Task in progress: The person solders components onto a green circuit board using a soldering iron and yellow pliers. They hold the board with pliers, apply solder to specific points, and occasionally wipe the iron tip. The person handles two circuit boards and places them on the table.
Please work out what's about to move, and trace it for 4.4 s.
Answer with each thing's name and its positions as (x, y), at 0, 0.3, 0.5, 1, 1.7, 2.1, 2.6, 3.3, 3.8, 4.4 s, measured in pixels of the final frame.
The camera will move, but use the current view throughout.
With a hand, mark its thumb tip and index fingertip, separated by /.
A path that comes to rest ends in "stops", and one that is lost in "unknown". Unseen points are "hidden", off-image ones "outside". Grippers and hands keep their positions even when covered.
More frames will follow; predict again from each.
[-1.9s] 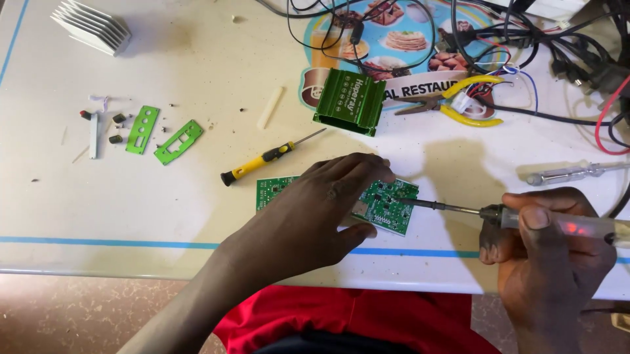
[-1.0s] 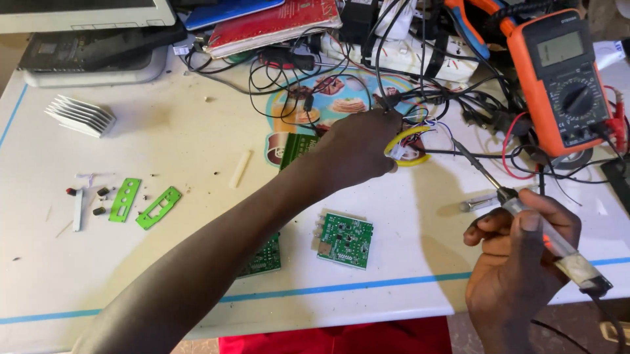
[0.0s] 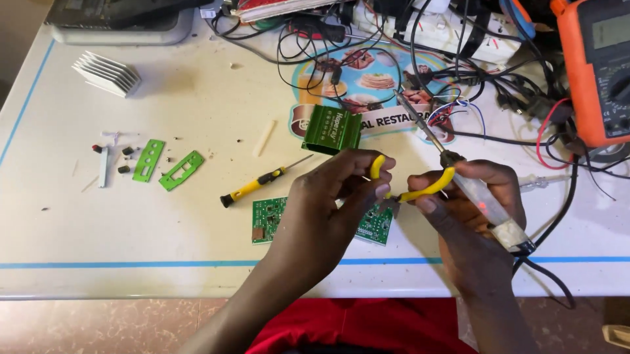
soldering iron with clear handle: (467, 182) (460, 183) (458, 185) (422, 187) (396, 207) (403, 203) (407, 202) stops
yellow-handled pliers: (402, 189) (399, 188) (395, 189) (344, 186) (328, 196) (339, 189) (349, 189) stops
green circuit board with connectors: (370, 221) (370, 221) (370, 221) (370, 221) (345, 214) stops
left hand: (385, 183)/(389, 168) (389, 191)/(396, 142) (421, 228)/(388, 135) (375, 207)/(343, 138) (334, 237)/(339, 143) (337, 219)/(365, 139) (343, 216)/(380, 153) (345, 214)/(381, 160) (345, 215)/(380, 156) (348, 210)/(381, 155)
right hand: (424, 206)/(460, 170) (417, 210)/(453, 177) (416, 212)/(450, 177) (399, 235)/(404, 176) (362, 243)/(379, 191) (366, 241)/(386, 190) (373, 239)/(391, 190) (376, 235)/(394, 191) stops

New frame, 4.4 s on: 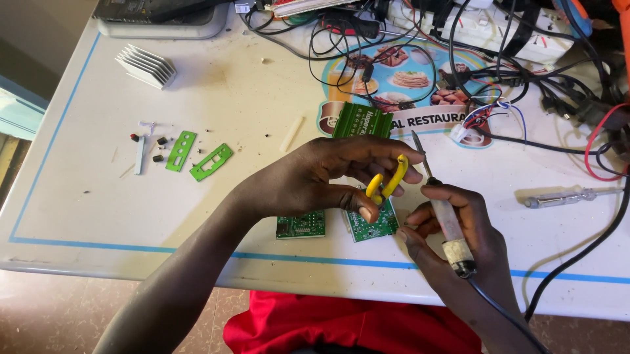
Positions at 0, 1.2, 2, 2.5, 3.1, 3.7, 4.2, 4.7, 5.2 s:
soldering iron with clear handle: (441, 205) (444, 205) (437, 207) (491, 248) (471, 269) (462, 265) stops
yellow-handled pliers: (384, 187) (383, 181) (332, 189) (342, 196) (347, 202) (351, 208) (353, 210) stops
green circuit board with connectors: (371, 216) (372, 217) (357, 212) stops
left hand: (379, 211)/(417, 155) (381, 213)/(407, 145) (344, 212)/(328, 142) (356, 222)/(342, 150) (362, 228)/(350, 156) (367, 236)/(356, 169) (369, 237)/(355, 171) (372, 237)/(355, 172) (374, 242)/(357, 175)
right hand: (405, 238)/(425, 192) (406, 237)/(427, 189) (410, 228)/(421, 191) (483, 245)/(479, 228) (456, 257)/(455, 247) (445, 254)/(445, 243) stops

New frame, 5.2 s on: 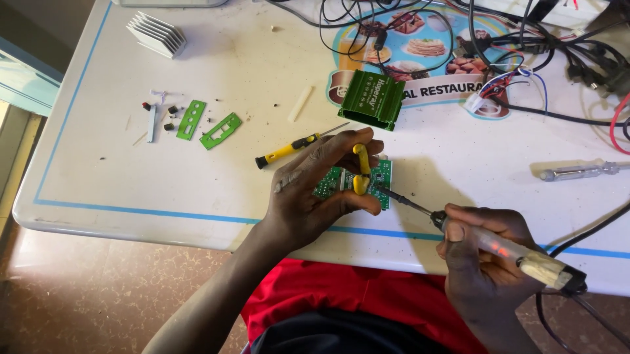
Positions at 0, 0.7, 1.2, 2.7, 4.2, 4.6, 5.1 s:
soldering iron with clear handle: (474, 235) (471, 235) (472, 234) (490, 226) stops
yellow-handled pliers: (362, 175) (364, 176) (365, 177) (358, 162) stops
left hand: (382, 207)/(366, 136) (382, 206)/(366, 137) (384, 209)/(365, 136) (322, 144)/(345, 115) (325, 139)/(347, 124) stops
right hand: (457, 224)/(457, 212) (457, 223)/(454, 211) (457, 224)/(456, 210) (410, 223)/(499, 226) (412, 229)/(499, 221) (409, 226)/(502, 212) (413, 229)/(504, 214)

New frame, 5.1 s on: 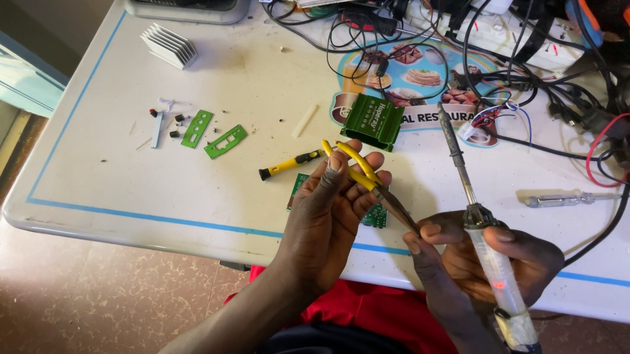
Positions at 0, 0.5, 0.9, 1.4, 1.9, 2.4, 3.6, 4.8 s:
right hand: (413, 245)/(499, 233) (410, 246)/(494, 239) (412, 250)/(491, 241) (412, 249)/(494, 243) (412, 249)/(492, 245) (414, 246)/(493, 239) (414, 254)/(498, 246) (414, 245)/(494, 237)

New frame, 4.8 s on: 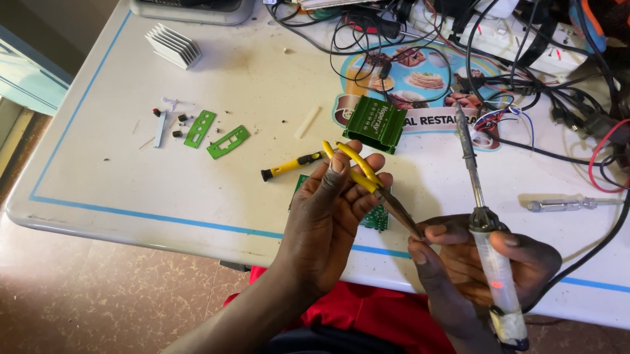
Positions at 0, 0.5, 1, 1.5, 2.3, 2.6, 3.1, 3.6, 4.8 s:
soldering iron with clear handle: (488, 243) (517, 195) (498, 211) (525, 192) (520, 198) (500, 214) (514, 202) (540, 186) (574, 268)
yellow-handled pliers: (366, 181) (338, 156) (379, 173) (385, 174) (389, 222) (390, 229) (388, 230) (358, 196) (410, 229)
left hand: (341, 158)/(358, 146) (311, 142)/(326, 121) (371, 180)/(361, 126) (402, 186)/(378, 137) (434, 207)/(425, 214) (425, 201)/(424, 209) (431, 205)/(431, 210) (358, 210)/(381, 148) (452, 230)/(447, 244)
right hand: (416, 248)/(497, 240) (460, 201)/(522, 183) (469, 245)/(482, 201) (469, 219)/(523, 180) (450, 209)/(516, 197) (442, 211)/(498, 214) (444, 218)/(513, 206) (472, 227)/(547, 185) (564, 265)/(470, 235)

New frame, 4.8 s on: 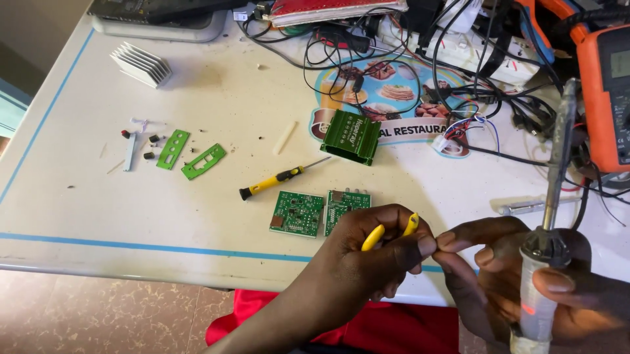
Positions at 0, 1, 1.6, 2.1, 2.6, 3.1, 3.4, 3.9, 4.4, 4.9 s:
soldering iron with clear handle: (542, 270) (505, 239) (487, 200) (455, 198) (490, 199) (495, 201) (499, 202) (549, 230) (551, 232) (491, 203)
yellow-handled pliers: (390, 241) (353, 199) (339, 212) (341, 222) (364, 224) (368, 227) (373, 230) (368, 226) (366, 234) (361, 200)
left hand: (430, 240)/(426, 254) (381, 218)/(363, 143) (320, 257)/(280, 169) (321, 274)/(289, 182) (344, 290)/(306, 167) (350, 296)/(309, 169) (357, 298)/(314, 173) (359, 287)/(309, 173) (360, 303)/(300, 191) (366, 232)/(314, 173)
right hand: (533, 269)/(447, 243) (425, 248)/(512, 244) (446, 242)/(491, 192) (443, 241)/(454, 178) (491, 256)/(508, 192) (495, 261)/(515, 191) (493, 264)/(522, 195) (469, 270)/(567, 235) (468, 258)/(566, 240) (450, 224)/(506, 194)

